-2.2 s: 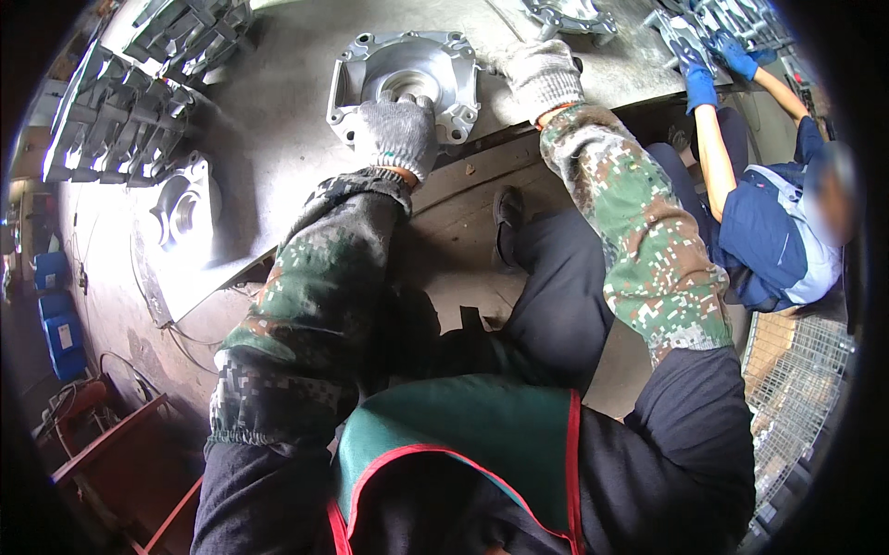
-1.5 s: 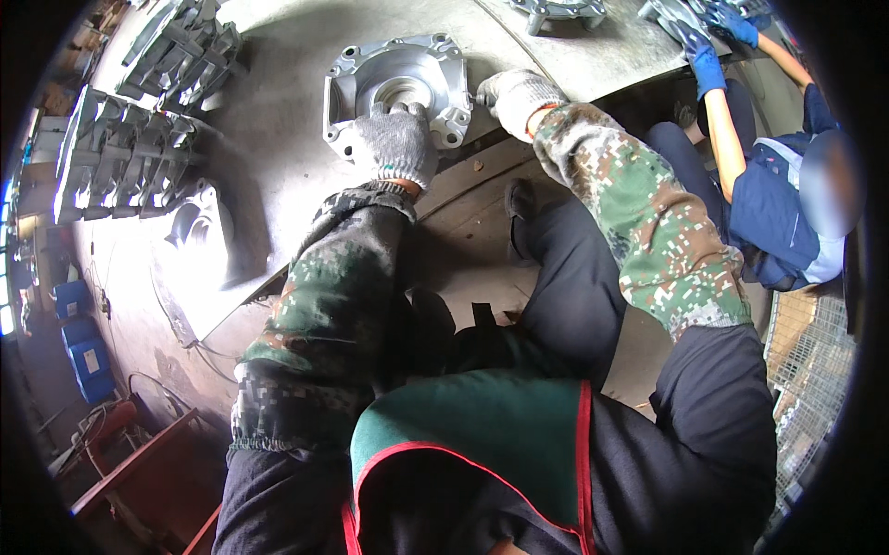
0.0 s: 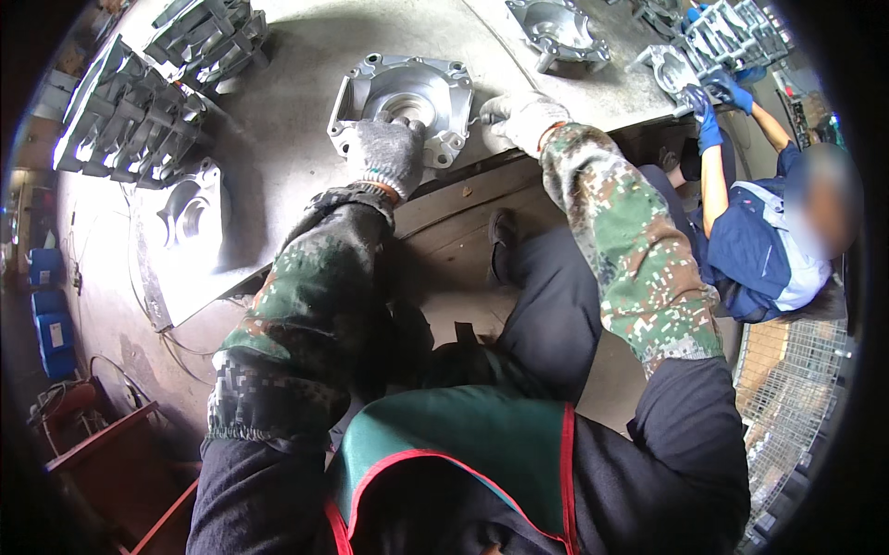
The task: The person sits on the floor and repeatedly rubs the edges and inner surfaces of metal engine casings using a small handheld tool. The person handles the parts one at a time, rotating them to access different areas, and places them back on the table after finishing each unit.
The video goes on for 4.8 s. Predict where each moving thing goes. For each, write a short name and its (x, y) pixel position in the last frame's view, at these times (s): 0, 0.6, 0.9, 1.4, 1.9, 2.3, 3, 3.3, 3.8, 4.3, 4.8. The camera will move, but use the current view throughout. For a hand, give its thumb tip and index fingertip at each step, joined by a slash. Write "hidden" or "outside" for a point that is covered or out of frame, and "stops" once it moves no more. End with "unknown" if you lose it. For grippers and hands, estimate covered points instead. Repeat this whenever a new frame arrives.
silver metal engine casing: (403, 103) (380, 110) (364, 98) (397, 121) (415, 114) (413, 115) (414, 117) (411, 116) (413, 116) (420, 112) (420, 96)
small handheld deburring tool: (482, 118) (498, 77) (506, 58) (429, 62) (439, 58) (439, 62) (434, 63) (431, 64) (437, 63) (453, 60) (477, 103)
left hand: (408, 143)/(413, 135) (383, 154)/(391, 140) (474, 113)/(420, 63) (343, 117)/(323, 97) (362, 108)/(345, 89) (361, 108)/(345, 90) (357, 109)/(345, 89) (356, 109)/(342, 91) (361, 105)/(343, 91) (370, 102)/(350, 83) (375, 97)/(353, 92)
right hand: (495, 131)/(483, 116) (484, 16)/(480, 6) (502, 63)/(507, 56) (441, 54)/(441, 54) (456, 57)/(460, 54) (458, 59)/(454, 52) (450, 56)/(447, 56) (450, 57)/(441, 59) (452, 51)/(445, 52) (476, 46)/(475, 41) (492, 104)/(482, 94)

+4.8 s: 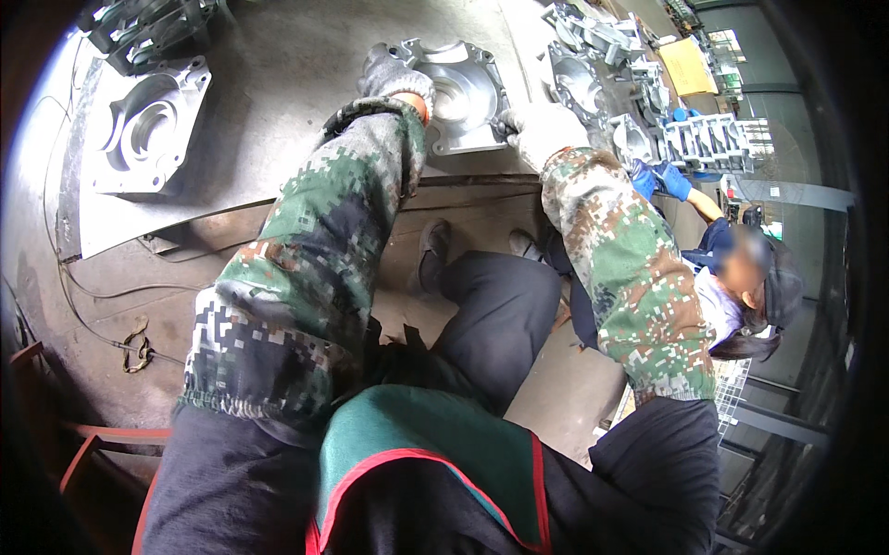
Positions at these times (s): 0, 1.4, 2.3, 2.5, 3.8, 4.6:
silver metal engine casing: (454, 96) (429, 90) (455, 106) (441, 96) (446, 114) (445, 113)
small handheld deburring tool: (500, 126) (506, 107) (531, 119) (502, 105) (488, 74) (490, 79)
left hand: (413, 76)/(391, 60) (432, 146)/(422, 115) (467, 154)/(457, 130) (459, 163)/(432, 128) (400, 98)/(386, 68) (398, 96)/(387, 62)
right hand: (514, 133)/(508, 120) (516, 101)/(522, 103) (524, 130)/(526, 117) (495, 108)/(497, 108) (504, 66)/(504, 70) (503, 79)/(505, 73)

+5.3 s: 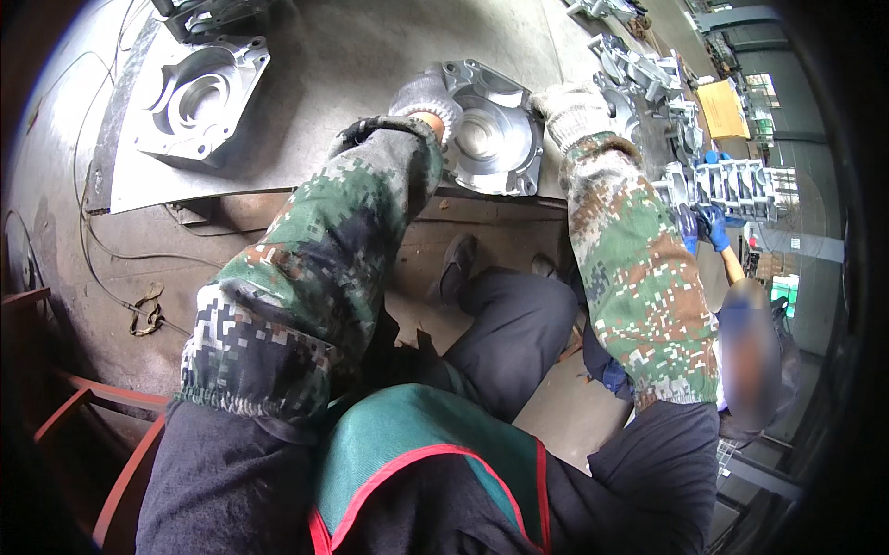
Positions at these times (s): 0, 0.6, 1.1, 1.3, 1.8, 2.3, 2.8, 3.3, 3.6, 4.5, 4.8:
silver metal engine casing: (486, 128) (491, 126) (491, 116) (492, 116) (490, 101) (477, 107) (476, 108) (473, 108) (499, 59) (197, 65) (197, 65)
small handheld deburring tool: (532, 104) (543, 145) (532, 152) (533, 153) (556, 167) (533, 143) (533, 126) (573, 157) (564, 168) (583, 190) (591, 204)
left hand: (442, 106)/(436, 74) (445, 106)/(437, 74) (455, 106)/(432, 74) (455, 106)/(433, 74) (489, 140)/(475, 60) (495, 191)/(474, 146) (495, 187)/(476, 142) (460, 151)/(460, 142) (469, 99)/(480, 86) (411, 109)/(439, 39) (584, 161)/(605, 117)
right hand: (549, 107)/(545, 100) (555, 151)/(555, 152) (546, 158)/(541, 152) (545, 158)/(542, 153) (552, 179)/(554, 165) (536, 153)/(539, 147) (536, 137)/(540, 140) (560, 158)/(565, 151) (549, 169)/(557, 159) (602, 175)/(602, 167) (624, 203)/(607, 193)

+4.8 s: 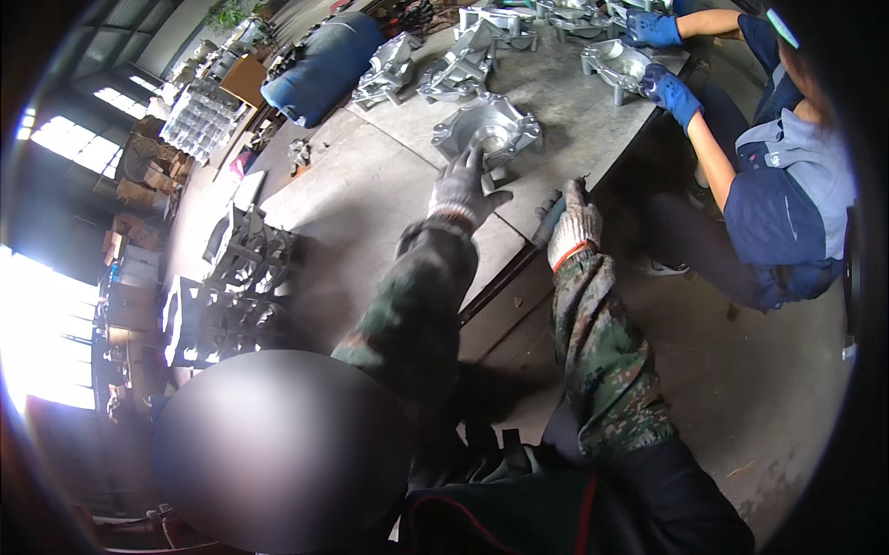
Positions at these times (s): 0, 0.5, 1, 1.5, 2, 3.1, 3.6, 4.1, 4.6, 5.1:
silver metal engine casing: (488, 133) (450, 204) (423, 252) (428, 244) (428, 247) (431, 243) (421, 251) (416, 255) stops
small handheld deburring tool: (553, 218) (542, 214) (530, 205) (502, 228) (503, 223) (493, 202) (491, 217) (492, 212) (490, 210) (480, 220)
left hand: (509, 196)/(479, 146) (438, 244)/(440, 235) (463, 288)/(439, 272) (463, 281)/(441, 258) (462, 277)/(444, 261) (472, 277)/(447, 264) (466, 282)/(442, 267) (453, 287)/(434, 277) (458, 288)/(434, 277) (465, 285)/(445, 275)
right hand: (573, 179)/(558, 186) (544, 174)/(535, 182) (523, 217)/(525, 194) (493, 233)/(500, 224) (500, 233)/(504, 214) (492, 211)/(495, 197) (497, 216)/(506, 209) (498, 221)/(487, 211) (497, 211)/(498, 207) (508, 246)/(497, 236)

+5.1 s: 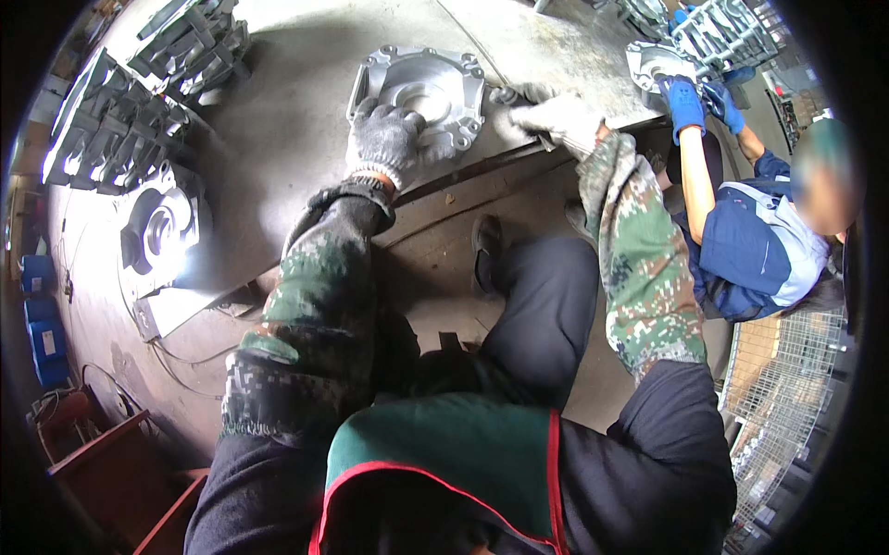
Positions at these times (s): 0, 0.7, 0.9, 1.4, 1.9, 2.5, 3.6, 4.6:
small handheld deburring tool: (508, 97) (526, 67) (503, 46) (503, 79) (486, 78) (469, 54) (464, 58) (468, 122)
left hand: (458, 152)/(434, 134) (445, 151)/(421, 134) (446, 151)/(422, 130) (458, 148)/(432, 133) (382, 79)/(332, 65) (380, 110)/(372, 113) (381, 106)/(371, 105) (377, 106)/(370, 101)
right hand: (527, 134)/(514, 120) (504, 67)/(509, 52) (501, 59)/(501, 42) (511, 87)/(515, 81) (476, 84)/(494, 75) (476, 53)/(482, 51) (472, 48)/(478, 48) (482, 125)/(475, 121)

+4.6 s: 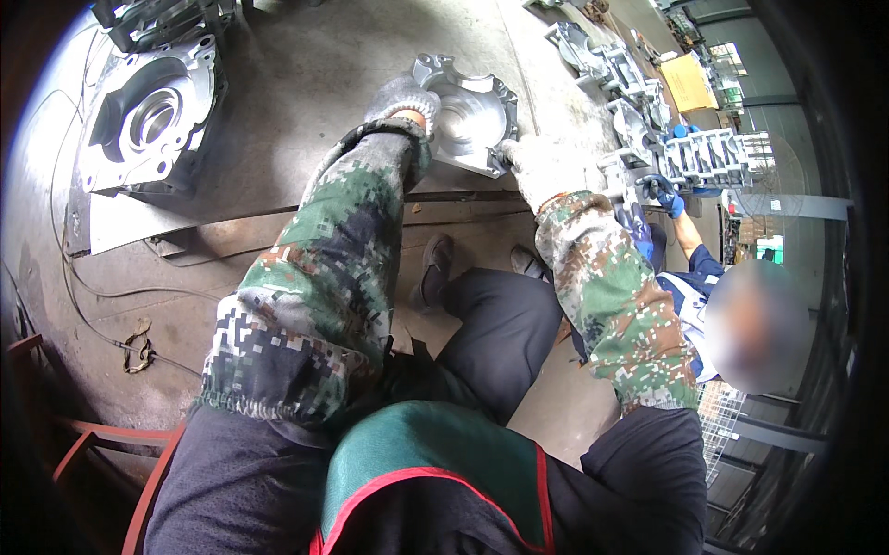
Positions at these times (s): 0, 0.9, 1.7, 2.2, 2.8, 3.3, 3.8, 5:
silver metal engine casing: (464, 117) (459, 97) (462, 95) (440, 88) (461, 127) (462, 128) (462, 127) (472, 125)
small handheld deburring tool: (506, 151) (524, 112) (527, 122) (482, 145) (516, 112) (510, 114) (511, 113) (519, 156)
left hand: (426, 97)/(415, 88) (453, 143)/(461, 112) (465, 157)/(452, 137) (454, 148)/(439, 125) (445, 108)/(402, 66) (428, 104)/(420, 72) (428, 103)/(425, 76) (442, 103)/(440, 75)
right hand: (518, 160)/(509, 153) (535, 121)/(541, 112) (522, 139)/(529, 127) (490, 158)/(490, 143) (530, 116)/(527, 112) (525, 113)/(529, 112) (525, 114)/(520, 111) (537, 171)/(530, 163)

